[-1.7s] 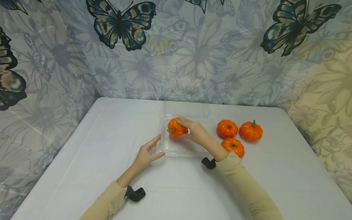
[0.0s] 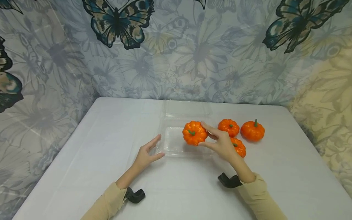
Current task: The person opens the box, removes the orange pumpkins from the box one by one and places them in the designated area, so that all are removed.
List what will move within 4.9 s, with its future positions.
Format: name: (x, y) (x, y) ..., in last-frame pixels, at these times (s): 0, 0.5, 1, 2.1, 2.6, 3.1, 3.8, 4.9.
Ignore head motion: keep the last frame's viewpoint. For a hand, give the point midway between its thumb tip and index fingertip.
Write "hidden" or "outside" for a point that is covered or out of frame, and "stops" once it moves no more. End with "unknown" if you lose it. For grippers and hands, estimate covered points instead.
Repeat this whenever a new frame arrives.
small orange pumpkin: (195, 133) (197, 133) (204, 132) (225, 133) (237, 135) (246, 136) (257, 140) (260, 152)
right hand: (205, 134) (209, 134) (216, 133) (239, 133) (251, 133) (261, 135) (271, 139) (275, 150)

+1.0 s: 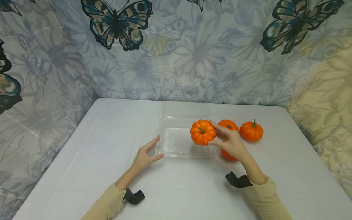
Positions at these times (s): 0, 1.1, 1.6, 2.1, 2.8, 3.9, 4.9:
small orange pumpkin: (203, 133) (223, 133) (235, 135) (245, 137) (256, 140) (259, 152) (260, 153)
right hand: (215, 133) (237, 133) (249, 133) (259, 136) (269, 140) (273, 151) (272, 151)

